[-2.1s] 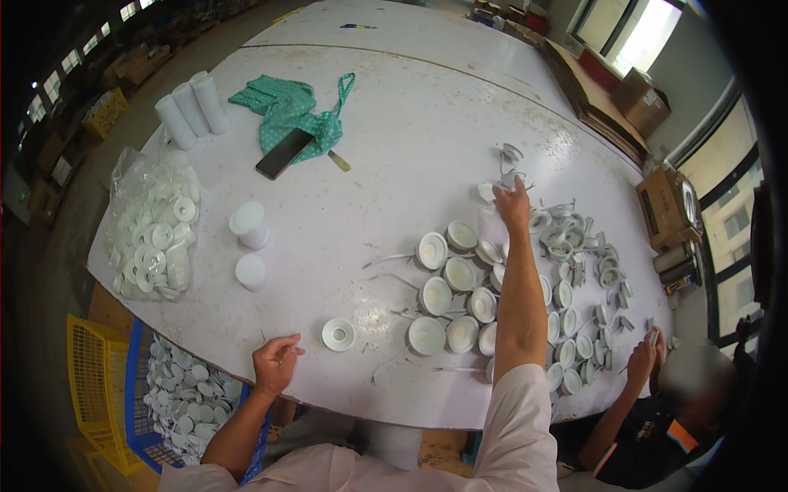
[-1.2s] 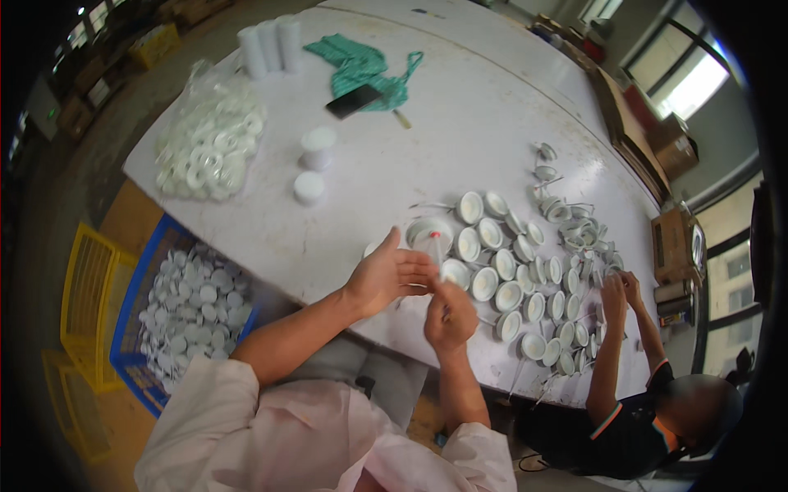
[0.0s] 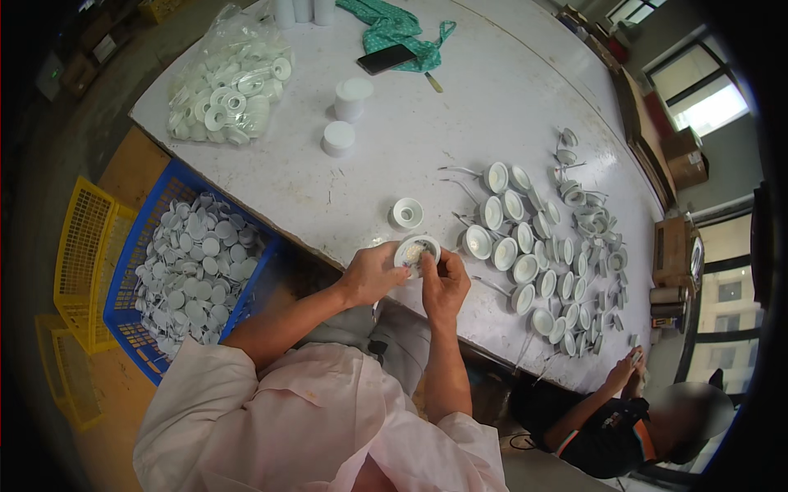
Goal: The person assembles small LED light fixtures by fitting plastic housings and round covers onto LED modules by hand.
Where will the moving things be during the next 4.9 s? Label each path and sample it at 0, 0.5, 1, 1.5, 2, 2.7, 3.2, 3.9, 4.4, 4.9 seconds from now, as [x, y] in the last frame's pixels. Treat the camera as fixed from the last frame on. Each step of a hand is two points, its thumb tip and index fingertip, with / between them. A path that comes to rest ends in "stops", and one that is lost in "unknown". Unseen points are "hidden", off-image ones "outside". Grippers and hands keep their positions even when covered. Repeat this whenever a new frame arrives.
white LED housing with wire: [417, 255] [377, 244] [371, 242] [373, 239] [383, 239] [383, 247] [397, 247] [432, 210] [512, 147] [507, 153]
white plastic reflector ring: [408, 213] [408, 213] [406, 210] [422, 207] [386, 240] [383, 247] [397, 247] [432, 210] [512, 147] [507, 153]
left hand: [404, 270]/[409, 254] [371, 258]/[378, 248] [364, 255]/[369, 250] [364, 248]/[372, 246] [372, 245]/[379, 250] [370, 254]/[373, 244] [383, 261]/[384, 252] [418, 219]/[417, 217] [359, 195]/[357, 187] [351, 198]/[354, 191]
right hand: [424, 260]/[432, 250] [416, 230]/[434, 214] [402, 225]/[424, 200] [420, 219]/[431, 205] [380, 263]/[397, 221] [393, 247]/[398, 241] [407, 246]/[412, 239] [422, 234]/[443, 189] [498, 153]/[522, 142] [493, 164]/[510, 156]

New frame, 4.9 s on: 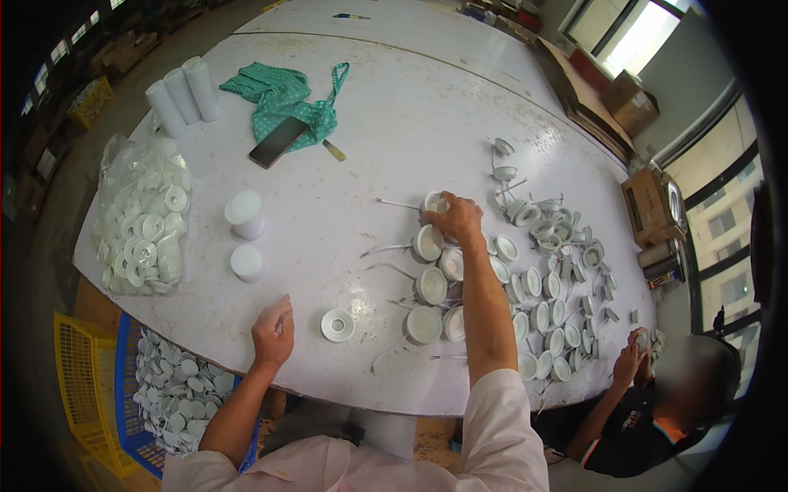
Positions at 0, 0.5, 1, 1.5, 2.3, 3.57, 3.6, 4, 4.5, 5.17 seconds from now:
white LED housing with wire: [517, 210] [517, 207] [545, 191] [530, 256] [389, 385] [298, 352] [299, 351] [310, 362] [322, 361] [326, 361]
white plastic reflector ring: [337, 325] [337, 325] [337, 325] [337, 325] [337, 325] [345, 320] [346, 321] [314, 361] [325, 357] [328, 358]
left hand: [287, 314]/[287, 306] [285, 318]/[288, 310] [285, 318]/[287, 311] [320, 323]/[320, 311] [390, 401]/[378, 383] [299, 361]/[304, 348] [300, 361]/[305, 347] [314, 366]/[316, 354] [317, 369]/[318, 354] [323, 363]/[327, 353]
right hand: [426, 219]/[444, 198] [511, 215]/[533, 197] [531, 194]/[558, 185] [505, 266]/[557, 225] [397, 361]/[397, 360] [346, 337]/[354, 301] [347, 339]/[355, 302] [321, 379]/[317, 334] [334, 353]/[334, 337] [336, 366]/[342, 333]

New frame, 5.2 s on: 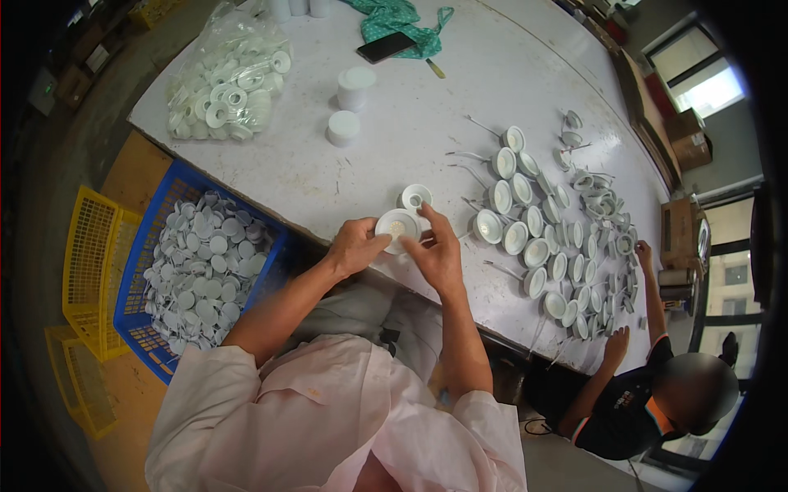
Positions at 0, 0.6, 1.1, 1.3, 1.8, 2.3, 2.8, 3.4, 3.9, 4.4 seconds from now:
white LED housing with wire: [398, 230] [462, 185] [479, 170] [481, 168] [487, 169] stops
white LED housing with wire: [563, 159] [563, 159] [563, 159] [563, 159] [563, 159] [555, 157] [547, 135] [459, 199] [447, 211] [376, 193]
white plastic reflector ring: [398, 230] [462, 185] [479, 170] [480, 168] [486, 171] [486, 171] [486, 171] hidden hidden hidden
left hand: [387, 238]/[390, 233] [424, 200]/[418, 188] [373, 203]/[373, 198] [369, 205]/[372, 200] [359, 211]/[363, 206] [345, 213]/[350, 208] [342, 205]/[347, 202] [431, 200]/[469, 220] [442, 234]/[447, 225] [376, 211]/[380, 202]
right hand: [404, 239]/[419, 208] [445, 208]/[467, 168] [467, 180]/[489, 167] [469, 179]/[492, 170] [508, 166]/[522, 164] [568, 143]/[570, 149] [583, 170]/[574, 163] [486, 266]/[476, 254] [419, 283]/[402, 278] [429, 241]/[442, 223]

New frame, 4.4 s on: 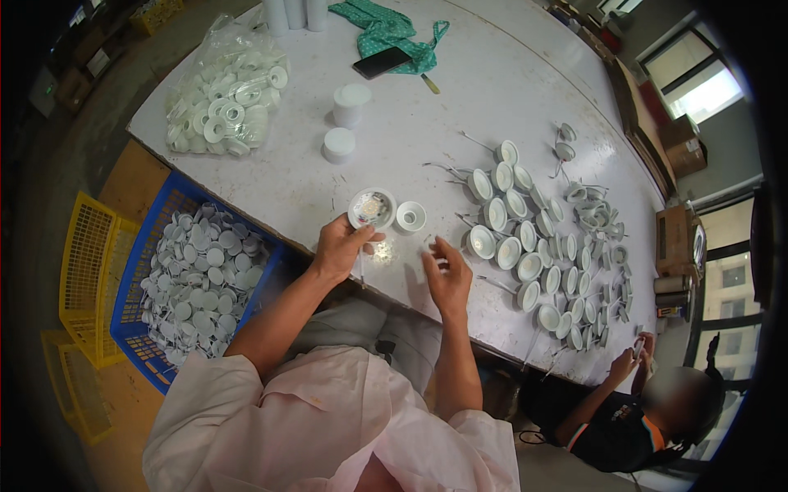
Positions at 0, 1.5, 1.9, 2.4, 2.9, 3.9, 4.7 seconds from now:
white LED housing with wire: [372, 210] [382, 237] [389, 242] [396, 249] [403, 251] [481, 150] [484, 153]
white plastic reflector ring: [411, 215] [383, 235] [389, 242] [396, 249] [401, 251] [477, 153] [475, 158]
left hand: [372, 228]/[375, 219] [377, 248]/[380, 245] [379, 250]/[383, 246] [384, 257]/[385, 251] [391, 264]/[396, 256] [349, 225]/[351, 219] [338, 228]/[343, 223]
right hand: [423, 258]/[437, 240] [381, 259]/[395, 213] [396, 245]/[400, 232] [402, 250]/[406, 237] [393, 277]/[407, 231] [467, 158]/[484, 149] [550, 179]/[556, 186]

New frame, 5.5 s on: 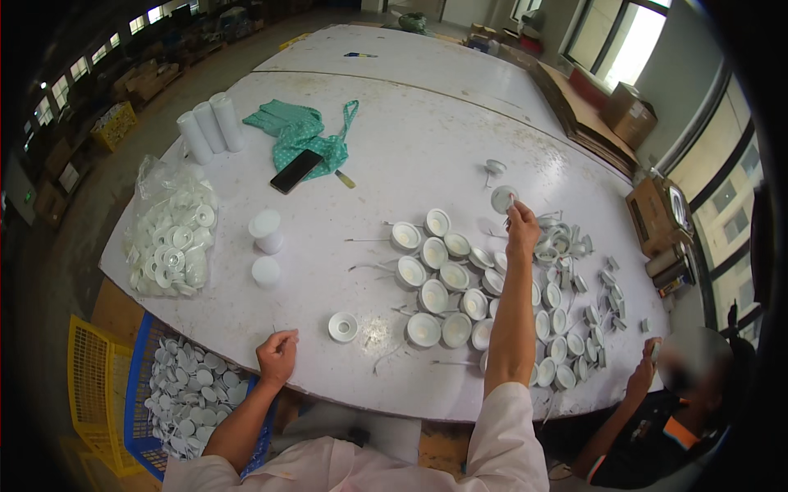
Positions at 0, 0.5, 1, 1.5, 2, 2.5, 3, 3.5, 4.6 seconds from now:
white LED housing with wire: [504, 199] [383, 311] [361, 337] [378, 346] [370, 362] [321, 353] [323, 351] [326, 353] [341, 358]
white plastic reflector ring: [342, 326] [342, 326] [342, 326] [342, 326] [342, 326] [342, 326] [349, 326] [324, 359] [338, 360]
left hand: [288, 339]/[291, 335] [361, 318]/[396, 329] [345, 343]/[374, 353] [371, 370]/[376, 353] [359, 380]/[363, 368] [317, 370]/[318, 358] [318, 368]/[322, 358] [320, 364]/[329, 359] [333, 372]/[338, 366]
right hand: [511, 208]/[511, 204] [394, 367]/[395, 364] [370, 399]/[375, 393] [357, 402]/[358, 395] [378, 360]/[386, 355] [347, 335]/[364, 304] [350, 333]/[360, 306] [334, 375]/[334, 335] [348, 353]/[350, 349]

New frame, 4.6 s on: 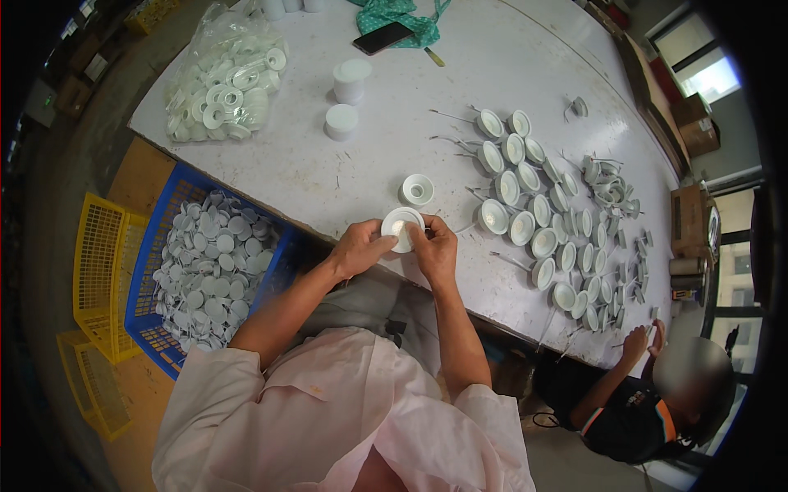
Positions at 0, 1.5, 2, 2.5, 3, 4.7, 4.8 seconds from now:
white LED housing with wire: [403, 229] [471, 174] [487, 168] stops
white LED housing with wire: hidden hidden [595, 167] [595, 167] [593, 170] [435, 227] [427, 226]
white plastic reflector ring: [403, 229] [471, 173] [487, 168] stops
left hand: [392, 242]/[394, 238] [373, 202]/[375, 198] [365, 211]/[368, 209] [353, 214]/[356, 211] [344, 217]/[348, 214] [417, 248]/[420, 215] [411, 247]/[415, 215]
right hand: [410, 225]/[412, 221] [457, 185]/[480, 166] [471, 175]/[494, 162] [569, 168]/[583, 167] [581, 174]/[585, 178] [443, 226]/[443, 209] [435, 227]/[437, 209]

